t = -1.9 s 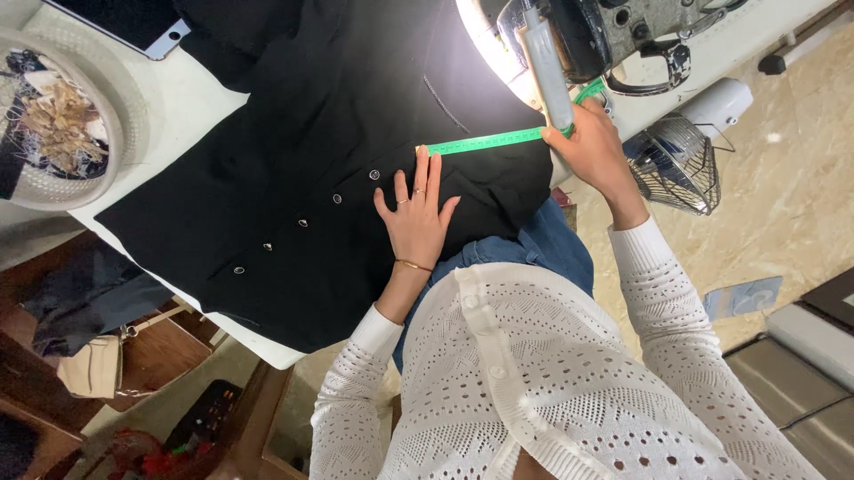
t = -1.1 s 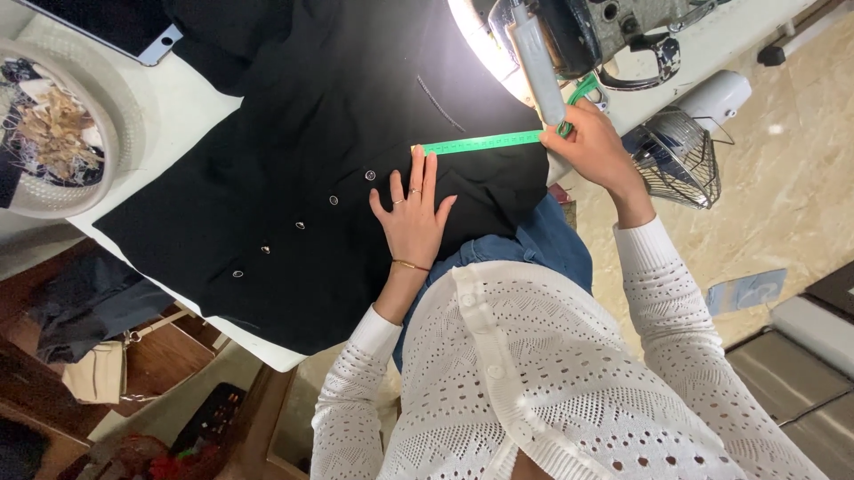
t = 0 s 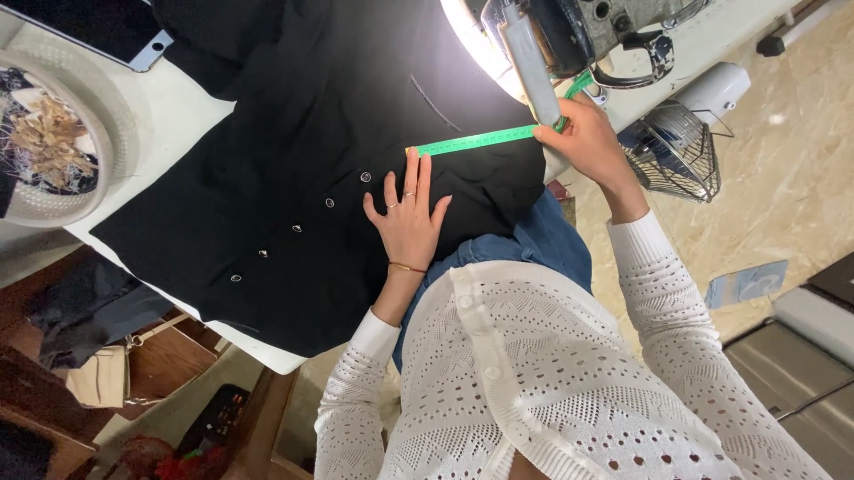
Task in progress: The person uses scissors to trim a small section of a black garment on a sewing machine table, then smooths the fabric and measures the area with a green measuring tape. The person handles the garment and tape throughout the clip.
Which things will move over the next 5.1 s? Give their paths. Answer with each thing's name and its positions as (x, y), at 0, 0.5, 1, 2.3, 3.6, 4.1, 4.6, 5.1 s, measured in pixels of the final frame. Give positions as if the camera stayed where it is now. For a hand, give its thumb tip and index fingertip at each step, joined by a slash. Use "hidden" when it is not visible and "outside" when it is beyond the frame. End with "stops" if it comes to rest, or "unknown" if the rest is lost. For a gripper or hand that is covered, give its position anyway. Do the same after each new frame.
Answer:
green measuring tape: (488, 139) (487, 139) (488, 138) (488, 139) (492, 136) (492, 139) (490, 164) (440, 203)
left hand: (448, 193)/(426, 156) (448, 191)/(423, 155) (448, 191)/(422, 155) (445, 193)/(424, 157) (446, 192)/(426, 156) (448, 192)/(429, 156) (457, 211)/(439, 177) (465, 234)/(449, 210)
right hand: (534, 131)/(554, 133) (535, 133)/(556, 138) (536, 125)/(560, 132) (538, 125)/(569, 132) (542, 127)/(571, 129) (542, 130)/(551, 132) (534, 177)/(538, 176) (449, 218)/(445, 224)

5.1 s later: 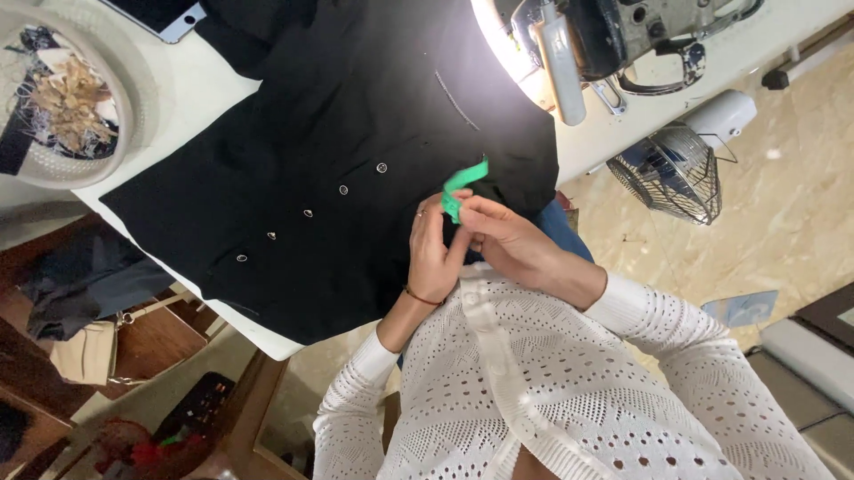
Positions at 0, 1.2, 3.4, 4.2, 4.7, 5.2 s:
green measuring tape: (454, 193) (427, 115) (422, 113) (339, 155) (430, 206) (447, 223)
left hand: (476, 226)/(462, 201) (418, 170)/(427, 181) (412, 155)/(417, 144) (341, 180)/(324, 142) (432, 225)/(420, 190) (445, 232)/(458, 222)
right hand: (462, 209)/(458, 214) (426, 54)/(444, 21) (479, 35)/(470, 26) (446, 136)/(431, 112) (448, 258)/(440, 248) (453, 230)/(456, 229)

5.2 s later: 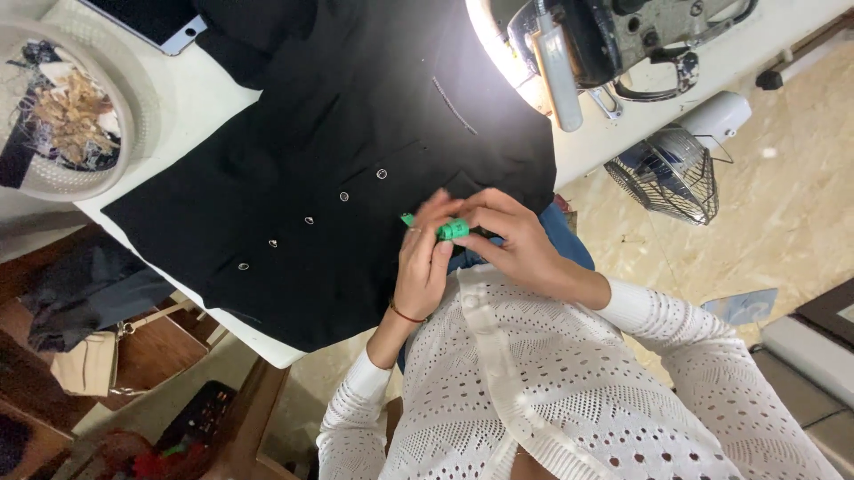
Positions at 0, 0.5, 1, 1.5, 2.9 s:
green measuring tape: (448, 229) (448, 234) (440, 217) (468, 167) (480, 172)
left hand: (447, 239)/(459, 228) (441, 239)/(461, 225) (433, 197)/(456, 181) (463, 162)/(483, 176) (475, 179)/(490, 180)
right hand: (455, 237)/(458, 236) (451, 230)/(435, 215) (452, 244)/(432, 221) (575, 144)/(573, 133) (619, 83)/(620, 75)

